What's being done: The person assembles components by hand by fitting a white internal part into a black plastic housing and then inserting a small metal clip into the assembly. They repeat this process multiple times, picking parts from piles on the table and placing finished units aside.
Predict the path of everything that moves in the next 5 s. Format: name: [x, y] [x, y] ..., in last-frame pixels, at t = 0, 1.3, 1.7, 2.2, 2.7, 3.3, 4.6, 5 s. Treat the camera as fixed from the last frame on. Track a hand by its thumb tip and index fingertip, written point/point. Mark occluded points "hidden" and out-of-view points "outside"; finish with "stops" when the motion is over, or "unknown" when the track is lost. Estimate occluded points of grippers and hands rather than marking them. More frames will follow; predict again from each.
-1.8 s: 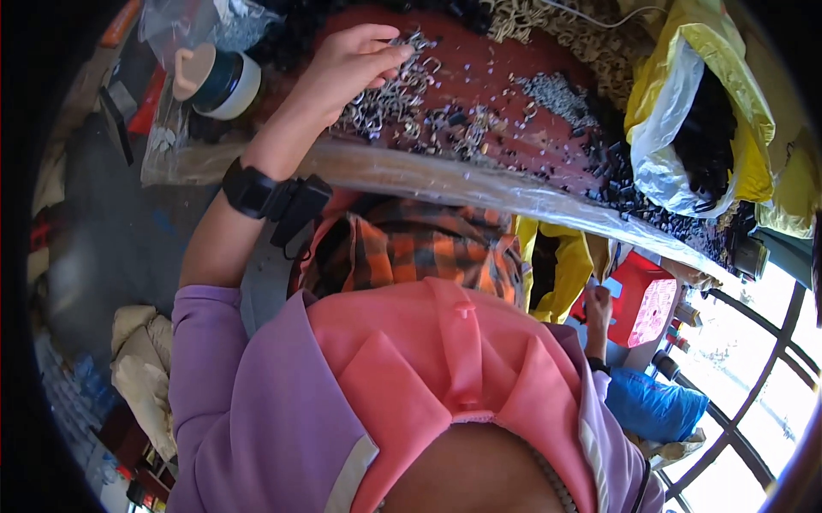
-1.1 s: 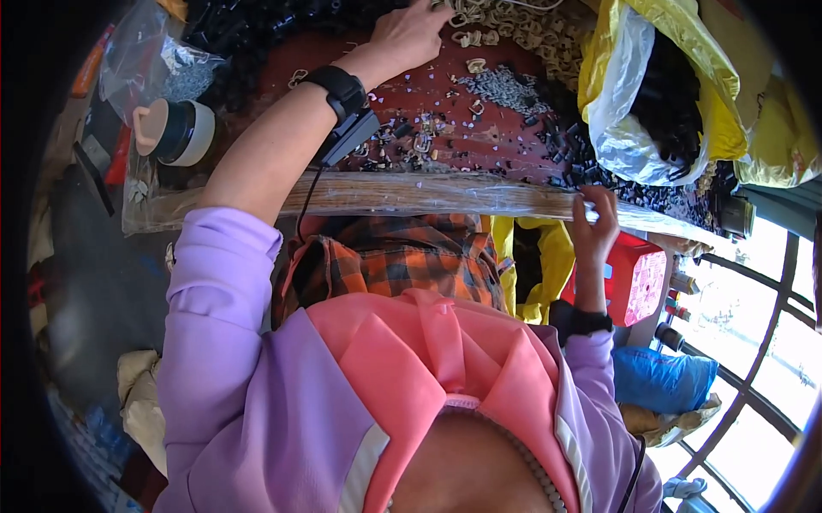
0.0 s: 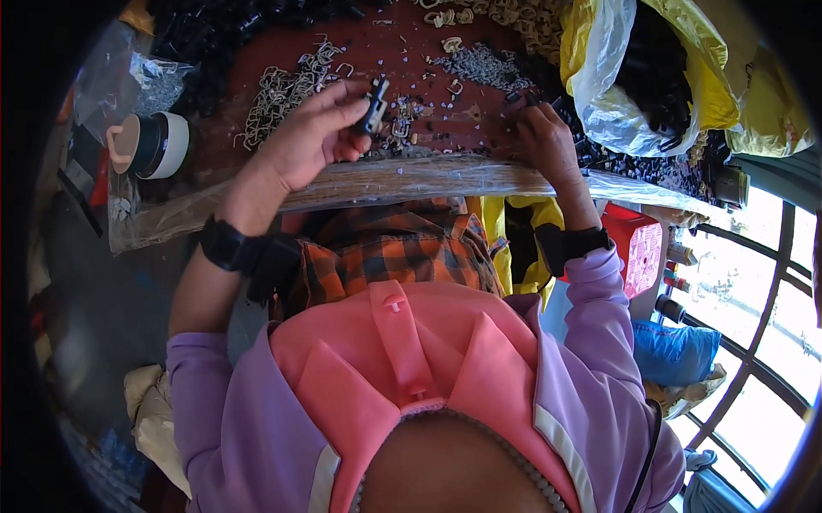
black plastic valve core: [372, 108] [414, 167] [392, 154] [392, 171] [387, 165] [378, 164] [377, 139] [370, 137]
left hand: [367, 104]/[378, 93] [406, 172]/[415, 171] [371, 160]/[388, 159] [375, 174]/[393, 173] [366, 166]/[383, 170] [356, 165]/[374, 163] [354, 150]/[371, 135] [346, 151]/[365, 134]
right hand: [524, 124]/[524, 116] [421, 180]/[421, 174] [415, 185]/[402, 164] [417, 214]/[390, 184] [418, 189]/[408, 153] [455, 102]/[461, 95] [399, 127]/[400, 138] [405, 140]/[401, 145]

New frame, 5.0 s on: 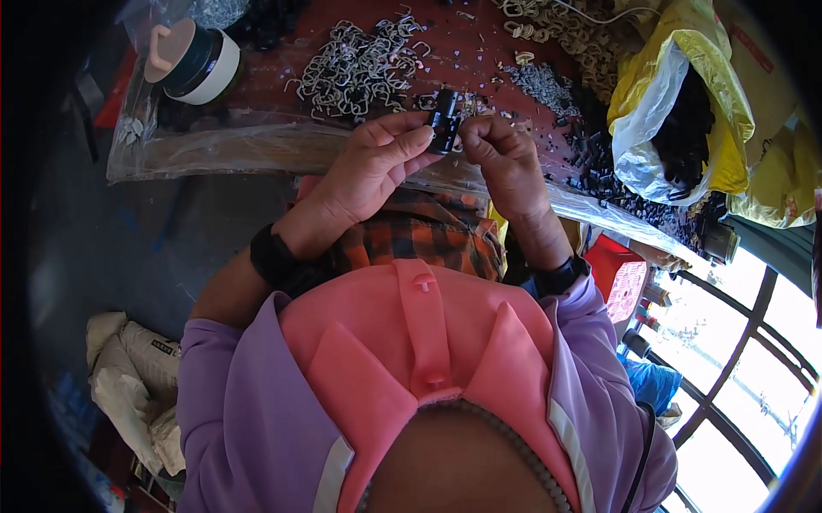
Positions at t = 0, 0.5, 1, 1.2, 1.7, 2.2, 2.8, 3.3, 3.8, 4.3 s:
black plastic valve core: [443, 123] [456, 134] [444, 143] [442, 139] [416, 127] [419, 123] [429, 130] [423, 131] [410, 106] [426, 111]
beige plastic clip: hidden hidden hidden hidden hidden [502, 112] [431, 140] [427, 131] [412, 114] [426, 125]
left hand: [418, 130]/[437, 118] [429, 140]/[448, 130] [429, 150]/[445, 147] [424, 149]/[442, 147] [397, 134]/[413, 129] [404, 130]/[415, 127] [409, 133]/[419, 128] [413, 129]/[424, 132] [400, 117]/[411, 106] [412, 124]/[422, 109]
right hand: [471, 135]/[465, 139] [464, 143]/[472, 138] [451, 154]/[466, 146] [448, 159]/[461, 148] [525, 63]/[528, 57] [509, 113]/[515, 109] [444, 131]/[443, 135] [441, 126]/[443, 120] [451, 121]/[448, 107] [443, 131]/[441, 113]

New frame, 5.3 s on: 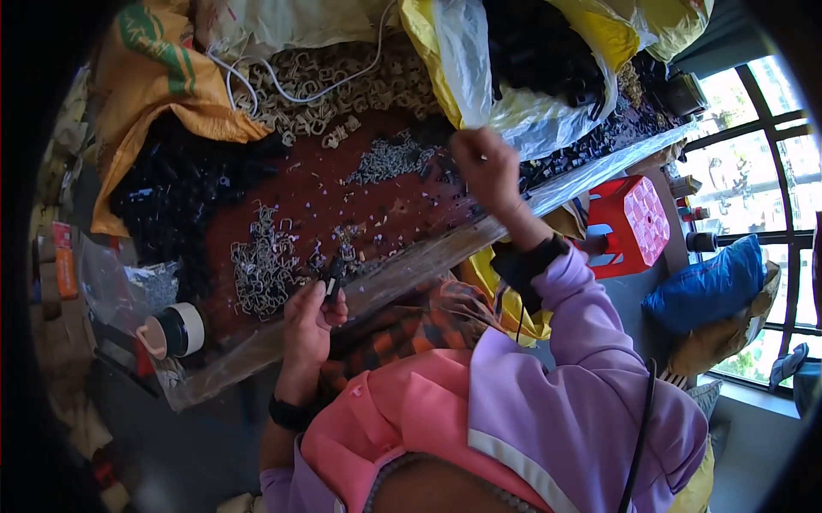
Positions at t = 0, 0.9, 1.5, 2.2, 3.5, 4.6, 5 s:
black plastic valve core: [334, 277] [349, 274] [351, 289] hidden hidden hidden hidden
beige plastic clip: [331, 287] [349, 282] [343, 294] hidden hidden hidden hidden
black plastic housing: hidden [480, 180] [383, 285] [385, 319] hidden hidden hidden
black plastic valve core: hidden hidden hidden hidden hidden [308, 275] [310, 257]
left hand: [319, 287]/[334, 286] [335, 280]/[340, 262] [340, 293]/[344, 277] [364, 296]/[367, 274] [259, 237]/[257, 229] [292, 278]/[318, 266] [319, 256]/[330, 250]
right hand: [457, 147]/[461, 140] [495, 162]/[472, 154] [372, 264]/[369, 261] [392, 358]/[343, 299] [442, 200]/[439, 191] [422, 176]/[419, 170] [402, 175]/[400, 167]

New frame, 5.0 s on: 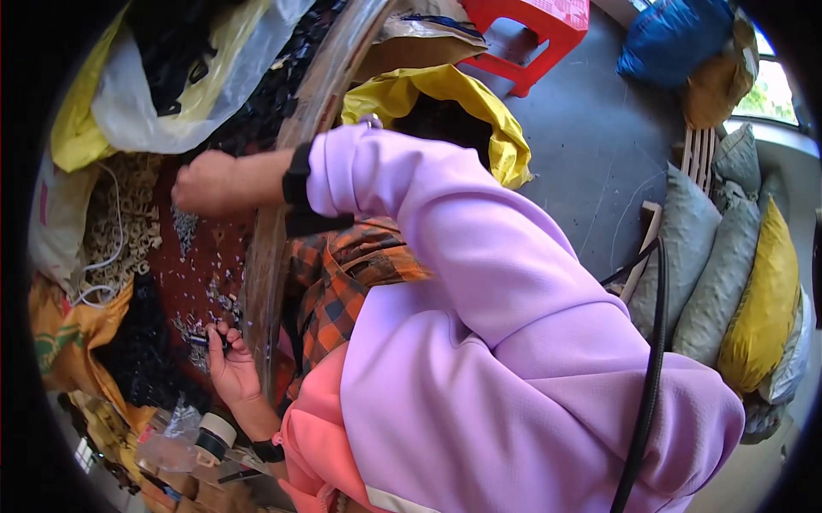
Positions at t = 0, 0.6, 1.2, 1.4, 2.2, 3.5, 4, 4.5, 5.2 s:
black plastic valve core: [205, 341] [202, 335] [223, 336] [222, 326] [231, 334] [211, 366] [208, 368] stops
left hand: [209, 334]/[214, 318] [210, 319]/[208, 311] [209, 333]/[212, 317] [211, 336]/[215, 315] [233, 344]/[236, 319] [217, 374]/[217, 364] [213, 375]/[211, 364] [210, 377]/[203, 368] [216, 381]/[209, 369]
right hand: [204, 209]/[200, 204] [217, 317]/[214, 307] [226, 322]/[217, 313] [229, 310]/[215, 309] [243, 334]/[236, 337] [200, 298]/[194, 293] [201, 316]/[197, 319] [217, 340]/[210, 339] [203, 349]/[204, 347]

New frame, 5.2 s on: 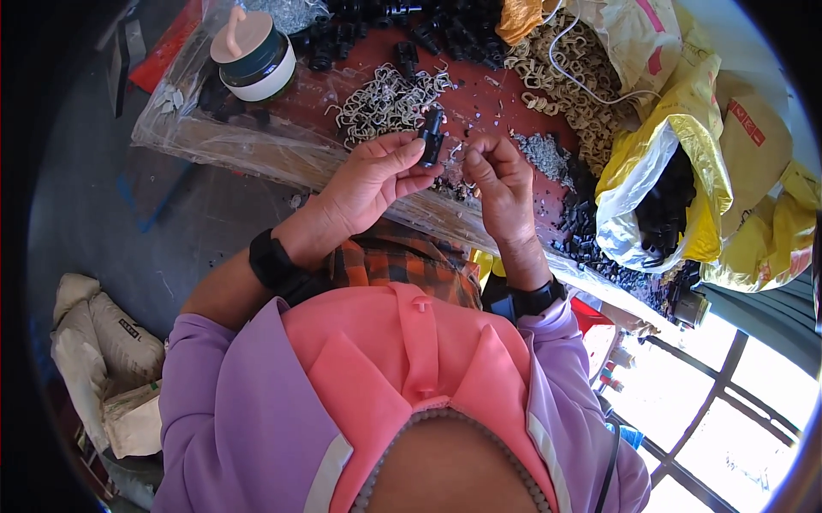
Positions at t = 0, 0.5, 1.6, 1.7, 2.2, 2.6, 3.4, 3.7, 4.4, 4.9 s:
black plastic valve core: [430, 139] [441, 155] [439, 165] [434, 157] [434, 139] [444, 140] [449, 164] [463, 169] [453, 169] [455, 162]
beige plastic clip: hidden hidden hidden hidden [482, 133] [458, 159] [451, 174] [468, 173] [452, 177] [454, 170]
left hand: [414, 142]/[431, 138] [422, 156]/[440, 158] [421, 167]/[435, 161] [417, 163]/[429, 159] [415, 149]/[427, 139] [423, 150]/[439, 135] [432, 170]/[445, 163] [449, 168]/[459, 172] [443, 171]/[451, 176] [446, 165]/[453, 166]
right hand: [470, 155]/[469, 155] [452, 169]/[461, 169] [467, 163]/[470, 151] [508, 121]/[508, 113] [500, 127]/[478, 133] [469, 158]/[459, 162] [464, 174]/[463, 172] [482, 167]/[481, 167] [562, 146]/[566, 142] [547, 156]/[540, 145]

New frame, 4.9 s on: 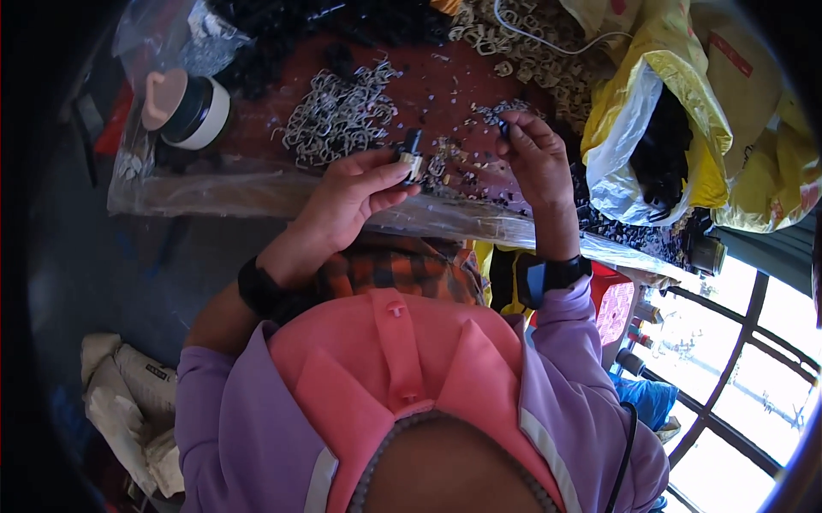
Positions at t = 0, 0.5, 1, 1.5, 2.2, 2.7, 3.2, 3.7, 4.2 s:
black plastic valve core: [410, 158] [421, 159] [428, 171] [453, 165] [464, 150] [464, 169] hidden hidden hidden
beige plastic clip: [411, 167] [423, 170] [434, 171] [445, 172] [457, 157] [464, 167] hidden hidden hidden
small black plastic cap: [505, 130] [430, 164] hidden hidden hidden hidden hidden hidden hidden
black plastic housing: hidden hidden hidden hidden [618, 166] [519, 184] [470, 195] [489, 254] hidden
left hand: [399, 164]/[410, 161] [411, 168]/[423, 160] [409, 176]/[423, 171] [440, 161]/[452, 170] [454, 147]/[458, 138] [467, 168]/[467, 160] [446, 186]/[446, 179] [471, 219]/[463, 192] [324, 54]/[330, 22]
right hand: [515, 127]/[505, 117] [439, 168]/[437, 157] [432, 182]/[445, 158] [603, 150]/[612, 144] [604, 161]/[623, 144] [497, 217]/[500, 165] [449, 221]/[455, 167] [487, 304]/[474, 218] [542, 282]/[550, 285]

